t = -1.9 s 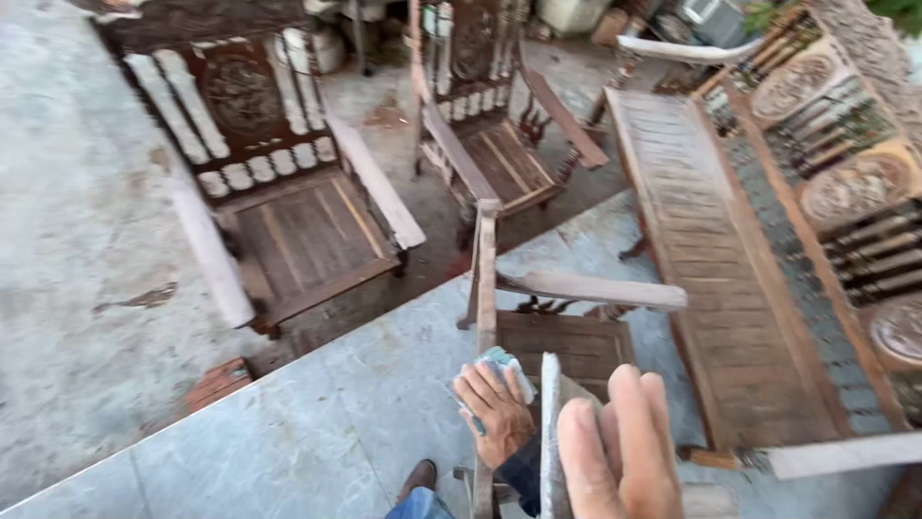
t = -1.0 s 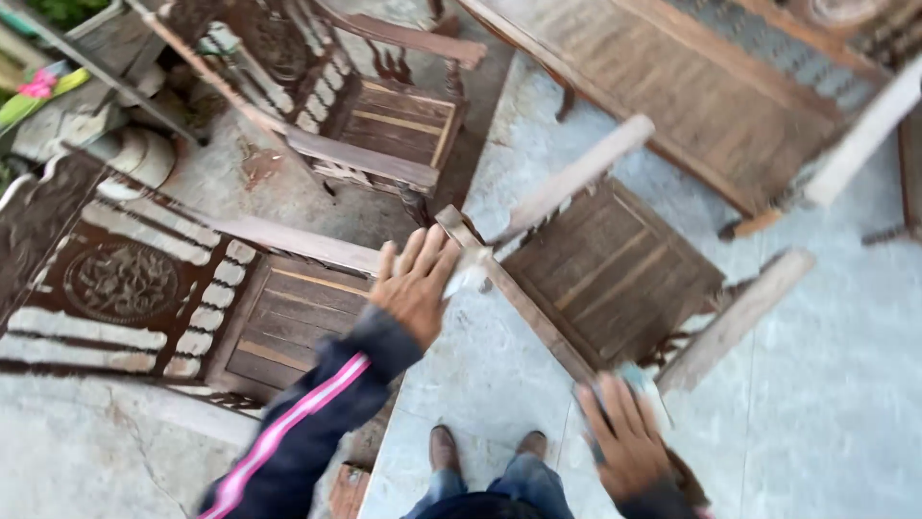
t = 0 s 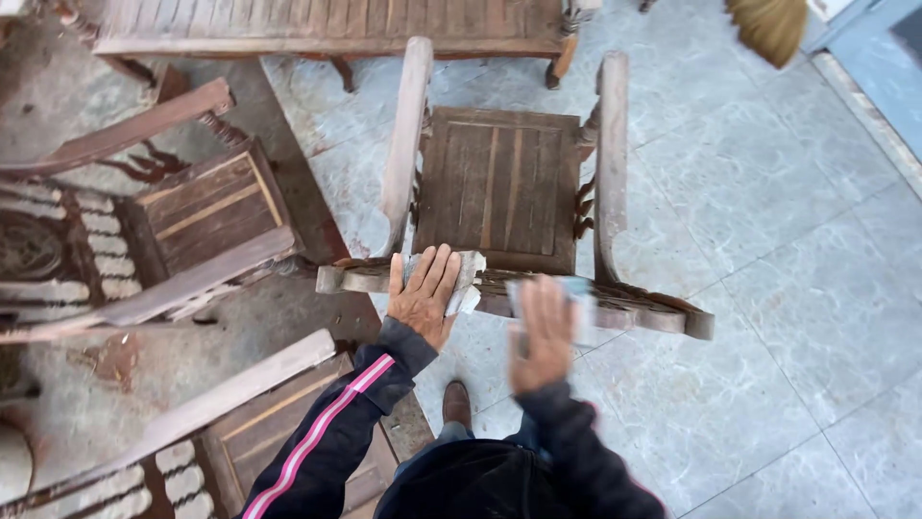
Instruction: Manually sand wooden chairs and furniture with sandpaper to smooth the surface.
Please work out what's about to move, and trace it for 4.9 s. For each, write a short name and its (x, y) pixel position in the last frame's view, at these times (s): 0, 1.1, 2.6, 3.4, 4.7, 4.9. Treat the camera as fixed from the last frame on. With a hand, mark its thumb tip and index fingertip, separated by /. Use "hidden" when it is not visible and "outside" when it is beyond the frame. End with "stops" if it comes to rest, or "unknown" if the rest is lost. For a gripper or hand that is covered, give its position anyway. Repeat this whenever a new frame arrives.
folded gray and teal sandpaper: (555, 306) (534, 328) (565, 313) (546, 309) (539, 310) (611, 336)
left hand: (454, 312)/(454, 256) (456, 293)/(449, 252) (446, 295)/(441, 254) stops
right hand: (521, 324)/(535, 285) (497, 341)/(506, 302) (545, 348)/(519, 327) (528, 342)/(508, 324) (538, 341)/(504, 318) (606, 364)/(580, 335)

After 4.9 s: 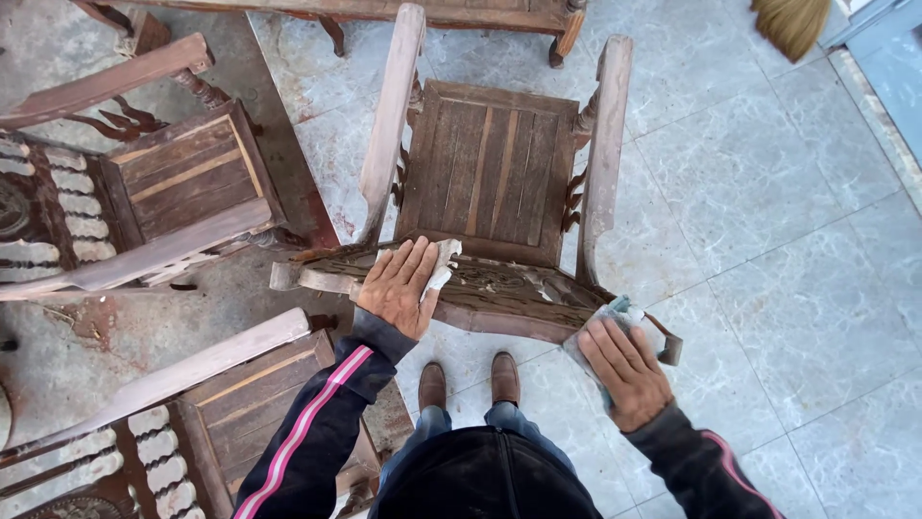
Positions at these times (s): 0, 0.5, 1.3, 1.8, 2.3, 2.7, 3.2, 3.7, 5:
folded gray-white sandpaper: (435, 264) (440, 264) (464, 274) (446, 265) (533, 287) (498, 290) (431, 256) (433, 257) (574, 296)
folded gray and teal sandpaper: (608, 336) (586, 319) (604, 308) (606, 309) (603, 311) (587, 316) (571, 338) (526, 300) (650, 344)
left hand: (435, 288)/(432, 244) (442, 290)/(435, 244) (484, 309)/(468, 261) (480, 295)/(452, 247) (533, 315)/(507, 261) (500, 320)/(482, 265) (440, 278)/(426, 237) (440, 278)/(428, 238) (576, 336)/(578, 286)
right hand: (600, 364)/(575, 334) (547, 335)/(553, 299) (564, 320)/(573, 283) (566, 320)/(576, 284) (560, 323)/(571, 285) (555, 335)/(559, 298) (533, 365)/(525, 333) (510, 338)/(501, 301) (615, 360)/(619, 323)

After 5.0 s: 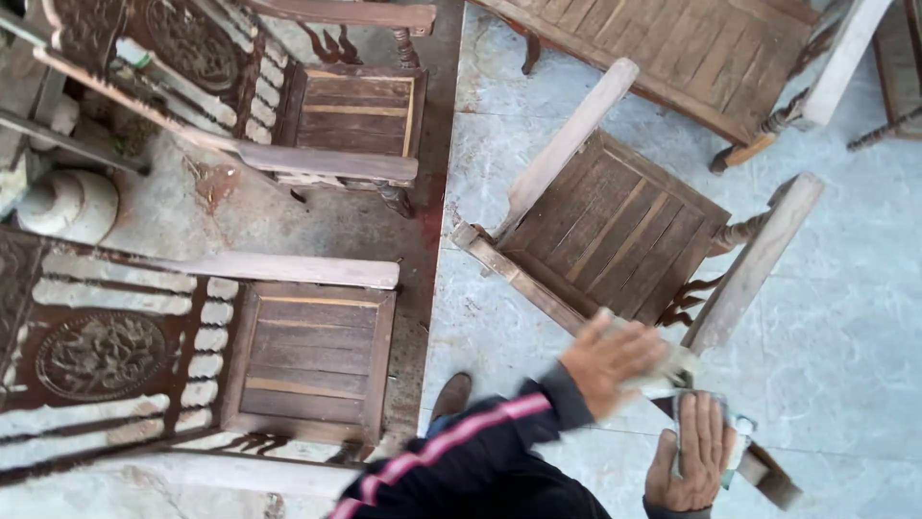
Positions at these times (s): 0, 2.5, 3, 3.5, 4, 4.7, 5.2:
folded gray-white sandpaper: (653, 358) (549, 309) (552, 298) (517, 274) (483, 258) (524, 295) (510, 279)
folded gray and teal sandpaper: (710, 432) hidden hidden (658, 397) (591, 331) (595, 325) (585, 308)
left hand: (638, 394)/(662, 350) (546, 323)/(552, 300) (551, 316)/(547, 295) (518, 284)/(518, 274) (477, 271)/(490, 255) (510, 337)/(519, 272) (514, 295)/(522, 261)

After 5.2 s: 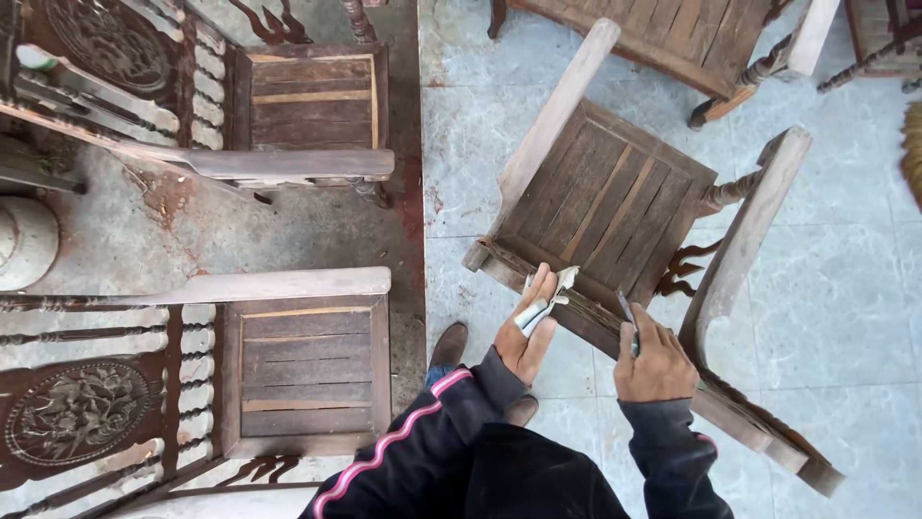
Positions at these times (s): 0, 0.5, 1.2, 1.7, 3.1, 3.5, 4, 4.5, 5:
folded gray-white sandpaper: (546, 300) (588, 308) (605, 390) (634, 388) (545, 274) (539, 268) (531, 260) (530, 254) (532, 252)
folded gray and teal sandpaper: (628, 321) (629, 335) (747, 416) (798, 462) (629, 377) (631, 368) (625, 354) (650, 380) (705, 421)
left hand: (553, 319)/(557, 277) (587, 330)/(584, 281) (590, 412)/(616, 372) (612, 420)/(643, 371) (544, 287)/(542, 271) (539, 281)/(524, 281) (533, 274)/(518, 271) (530, 268)/(518, 264) (533, 268)/(524, 259)
right hand: (628, 327)/(637, 306) (629, 338)/(638, 318) (760, 441)/(760, 421) (821, 484)/(790, 469) (605, 411)/(601, 373) (607, 394)/(601, 360) (600, 382)/(603, 343) (620, 403)/(616, 376) (680, 445)/(682, 411)

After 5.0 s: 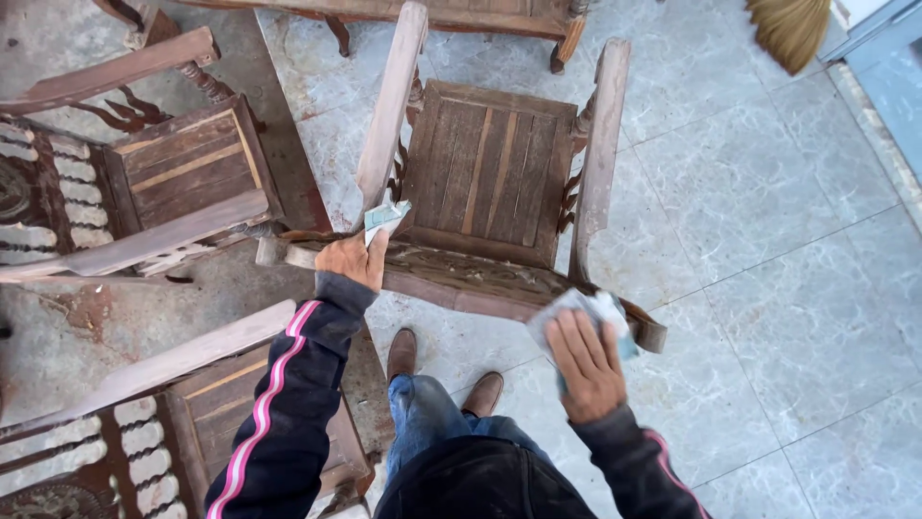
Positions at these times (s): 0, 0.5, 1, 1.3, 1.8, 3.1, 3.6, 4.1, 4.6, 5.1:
folded gray-white sandpaper: (383, 219) (388, 221) (398, 223) (400, 223) (400, 221) (408, 222) (394, 279) (311, 247) (336, 217) (305, 250)
folded gray and teal sandpaper: (582, 326) (571, 322) (583, 321) (559, 306) (566, 304) (498, 300) (546, 304) (536, 309) (534, 295) (528, 296)
left hand: (384, 233)/(382, 229) (387, 233)/(384, 235) (397, 235)/(392, 241) (399, 237)/(394, 240) (395, 234)/(392, 238) (403, 232)/(401, 243) (401, 309)/(395, 267) (325, 277)/(310, 239) (338, 233)/(351, 218) (305, 266)/(317, 247)
right hand: (571, 357)/(554, 323) (551, 346)/(535, 312) (548, 338)/(562, 309) (524, 321)/(535, 291) (538, 316)/(552, 284) (474, 320)/(485, 288) (520, 314)/(529, 289) (511, 312)/(517, 288) (514, 298)/(524, 278) (507, 299)/(518, 276)

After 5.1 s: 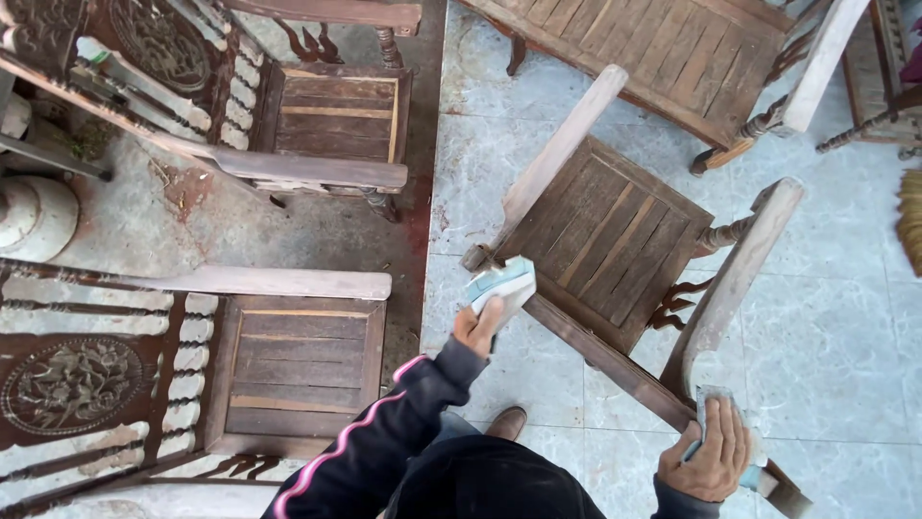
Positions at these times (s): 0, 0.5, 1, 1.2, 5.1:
folded gray-white sandpaper: (501, 287) (555, 269) (610, 364) (586, 331) (606, 432)
left hand: (498, 303)/(510, 288) (551, 286)/(560, 270) (584, 383)/(615, 352) (563, 356)/(589, 327) (598, 449)/(591, 405)

